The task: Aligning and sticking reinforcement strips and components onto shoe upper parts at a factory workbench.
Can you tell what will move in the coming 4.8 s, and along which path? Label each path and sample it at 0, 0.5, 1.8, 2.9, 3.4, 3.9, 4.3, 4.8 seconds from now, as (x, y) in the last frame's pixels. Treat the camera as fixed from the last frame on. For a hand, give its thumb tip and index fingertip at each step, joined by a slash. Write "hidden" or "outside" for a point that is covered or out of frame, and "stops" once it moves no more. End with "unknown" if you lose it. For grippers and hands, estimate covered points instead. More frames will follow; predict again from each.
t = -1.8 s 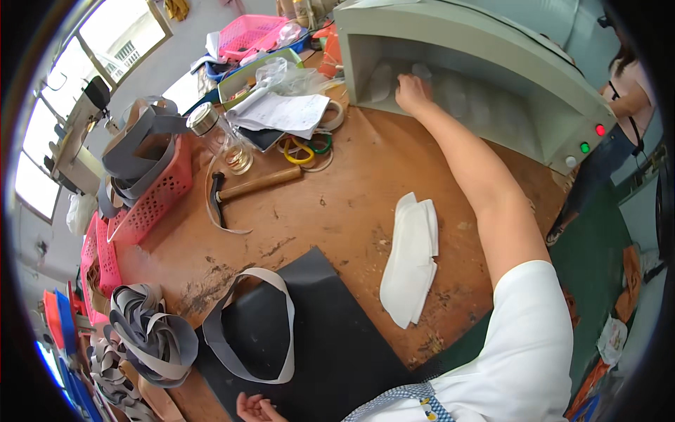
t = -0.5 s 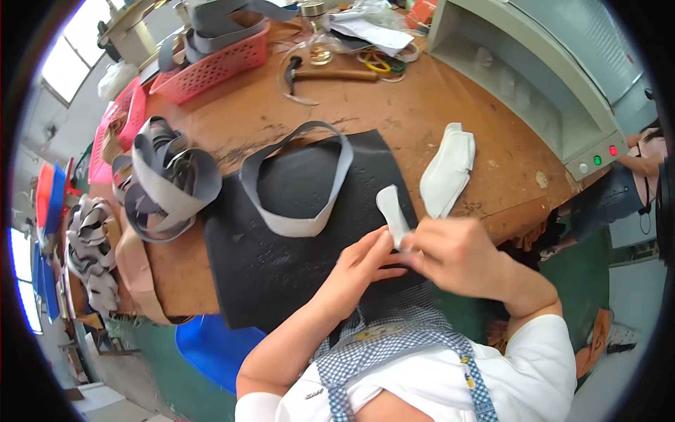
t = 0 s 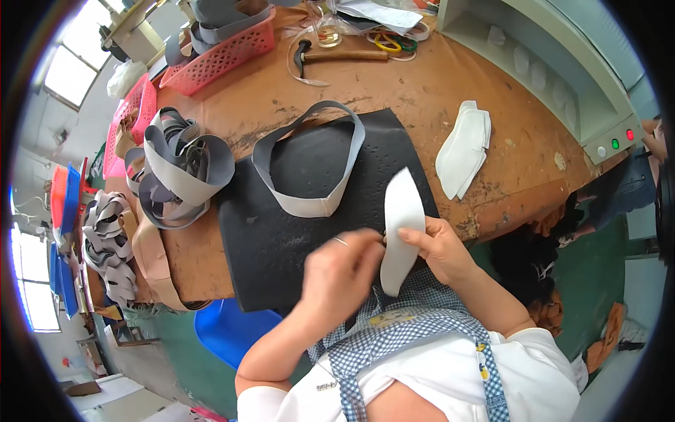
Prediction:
grey loop-shaped shoe upper: (308, 160) (320, 162) (303, 175) (288, 179) (290, 180) (287, 184) (335, 174) (367, 171)
white reinforcement piece: (403, 229) (369, 202) (337, 203) (315, 215) (322, 210) (287, 247) (332, 214) (363, 225)
left hand: (374, 250)/(372, 225) (328, 202)/(330, 198) (325, 229)/(324, 218) (316, 238)/(317, 218) (326, 244)/(324, 225) (293, 240)/(288, 223) (306, 243)/(297, 245) (339, 251)/(342, 243)
right hand: (403, 232)/(391, 226) (372, 202)/(368, 176) (341, 199)/(345, 186) (318, 212)/(320, 196) (323, 199)/(325, 179) (347, 180)/(350, 135) (351, 240)/(340, 205) (359, 200)/(355, 214)

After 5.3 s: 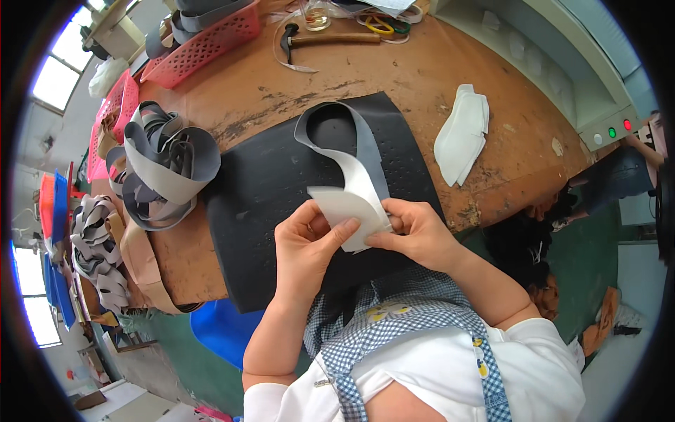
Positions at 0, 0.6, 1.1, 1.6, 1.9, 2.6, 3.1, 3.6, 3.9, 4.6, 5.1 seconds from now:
grey loop-shaped shoe upper: (348, 169) (357, 167) (358, 170) (363, 180) (346, 185) (310, 171) (308, 180) (316, 186) (314, 199) (296, 198) (354, 304)
white reinforcement piece: (353, 211) (358, 212) (361, 217) (375, 229) (362, 233) (332, 192) (318, 190) (316, 185) (314, 199) (291, 198) (280, 254)
left hand: (348, 217)/(343, 201) (356, 205)/(349, 197) (361, 214)/(355, 201) (378, 227)/(362, 200) (369, 227)/(364, 211) (304, 178)/(322, 171) (325, 195)/(331, 182) (322, 207)/(316, 194) (296, 215)/(299, 200) (262, 193)/(275, 180) (232, 355)/(268, 272)
right hand: (369, 240)/(362, 221) (367, 242)/(362, 229) (368, 247)/(363, 236) (381, 258)/(378, 252) (378, 266)/(372, 259) (332, 190)/(368, 195) (330, 147)/(334, 192) (325, 140)/(326, 186) (328, 176)/(322, 193) (333, 245)/(327, 239) (468, 167)/(379, 143)

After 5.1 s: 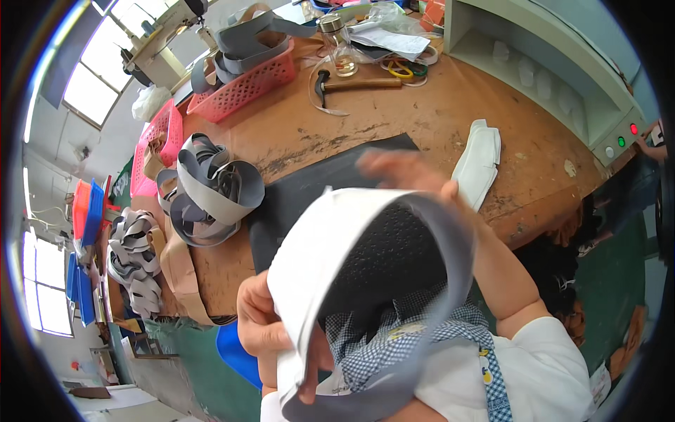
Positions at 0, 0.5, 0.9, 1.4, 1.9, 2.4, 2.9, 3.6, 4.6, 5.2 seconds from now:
grey loop-shaped shoe upper: (369, 301) (318, 192) (326, 185) (326, 185) (326, 185) (326, 185) (331, 188) (363, 230) stops
white reinforcement piece: (314, 253) (332, 159) hidden hidden hidden hidden hidden hidden hidden hidden
tan lining strip: (180, 269) (180, 269) (180, 269) (176, 263) (293, 291) (357, 284) (379, 259) (356, 258) (353, 276) (346, 267)
left hand: (269, 324)/(304, 268) (251, 233)/(227, 197) (316, 256)/(303, 218) (194, 280)/(188, 284) (304, 299)/(297, 290) (358, 297)/(348, 284) (329, 219)/(326, 203) (348, 263)/(339, 256) (345, 258)/(341, 242) (338, 267)/(334, 259)
right hand: (459, 191)/(392, 177) (403, 150)/(387, 137) (374, 113)/(362, 98) (366, 174)/(355, 170) (309, 269)/(307, 279) (396, 277)/(374, 296) (396, 248)/(386, 247) (382, 244)/(363, 234) (375, 253)/(359, 237) (392, 247)/(367, 211)

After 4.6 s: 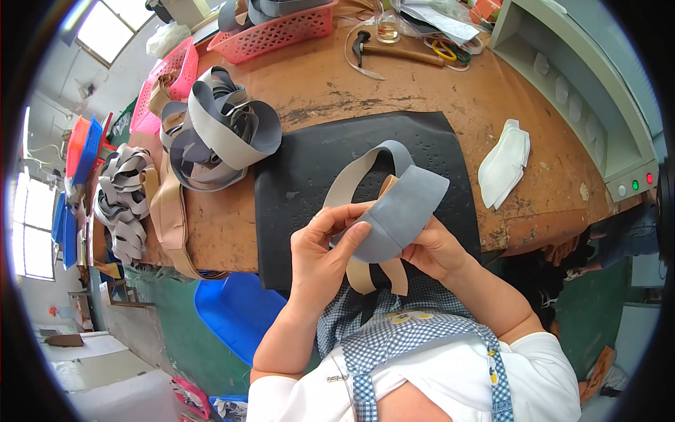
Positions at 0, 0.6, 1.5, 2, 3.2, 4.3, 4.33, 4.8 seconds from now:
grey loop-shaped shoe upper: (387, 203) (388, 200) (383, 198) (379, 200) (359, 225) (337, 165) (333, 156) (332, 175)
tan lining strip: (377, 248) (372, 238) (371, 234) (373, 226) (380, 178) (318, 232) (312, 225) (313, 177)
left hand: (369, 227)/(366, 209) (356, 235)/(353, 226) (370, 238)/(365, 224) (364, 245)/(362, 236) (373, 258)/(365, 235) (332, 237)/(327, 222) (327, 229)/(323, 214) (326, 213)/(319, 196)
right hand: (399, 227)/(381, 207) (422, 224)/(399, 180) (391, 203)/(393, 184) (398, 197)/(395, 183) (407, 181)/(400, 181) (383, 98)/(371, 104) (377, 98)/(366, 105) (379, 210)/(363, 189)

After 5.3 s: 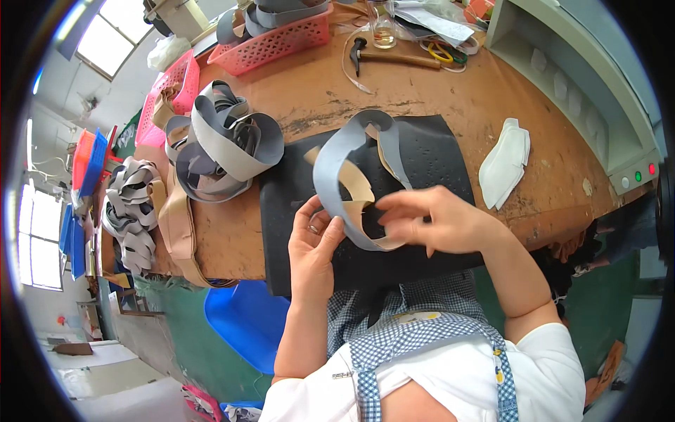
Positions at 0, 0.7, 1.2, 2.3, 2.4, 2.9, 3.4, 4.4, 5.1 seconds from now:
grey loop-shaped shoe upper: (359, 179) (346, 197) (363, 202) (377, 201) (379, 201) (384, 210) (382, 212) (382, 225) (379, 230)
tan lining strip: (356, 188) (362, 190) (376, 191) (374, 193) (376, 192) (374, 198) (378, 206) (386, 208) (387, 211)
left hand: (338, 218)/(327, 197) (319, 226)/(326, 209) (359, 249)/(362, 227) (377, 240)/(371, 227) (381, 241)/(376, 228) (377, 243)/(372, 231) (381, 250)/(377, 239) (361, 246)/(357, 235) (347, 240)/(344, 232)
right hand: (392, 231)/(388, 223) (381, 197)/(392, 205) (403, 258)/(409, 242) (398, 255)/(405, 249) (399, 255)/(407, 251) (399, 258)/(411, 256) (397, 256)/(408, 253) (393, 270)/(402, 269) (379, 266)/(382, 263)

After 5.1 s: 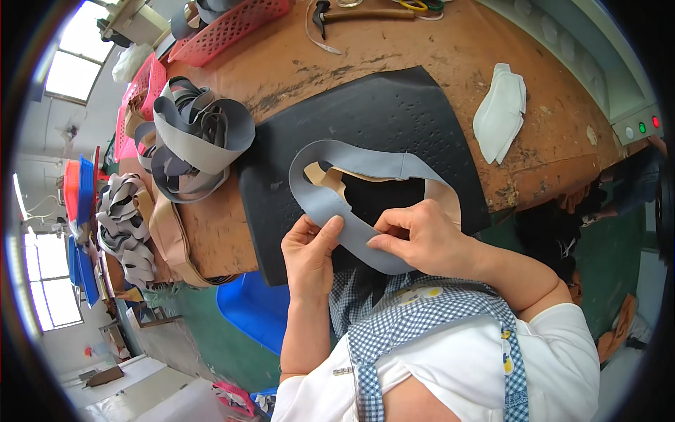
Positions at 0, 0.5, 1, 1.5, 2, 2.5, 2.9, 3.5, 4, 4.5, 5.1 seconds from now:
grey loop-shaped shoe upper: (369, 204) (281, 109) (384, 158) (343, 180) (351, 183) (349, 194) (341, 206) (331, 212) (330, 211) (343, 215) (346, 210)
tan lining strip: (374, 181) (307, 148) (405, 94) (349, 184) (365, 184) (357, 203) (339, 214) (330, 218) (329, 219) (344, 222) (346, 217)
left hand: (335, 220)/(331, 211) (274, 103)/(269, 85) (374, 237)/(368, 211) (373, 225)/(367, 215) (346, 217)/(344, 212) (365, 236)/(356, 220) (352, 235)/(345, 218) (352, 231)/(341, 223) (357, 239)/(351, 219) (367, 245)/(362, 210) (367, 243)/(364, 206)
right hand: (373, 245)/(378, 240) (396, 198)/(390, 182) (411, 242)/(405, 231) (410, 222)/(399, 204) (415, 208)/(405, 180) (380, 231)/(373, 202) (379, 218)/(373, 211) (374, 207)/(376, 206) (371, 206)/(374, 206) (403, 193)/(403, 188) (401, 191)/(402, 186)

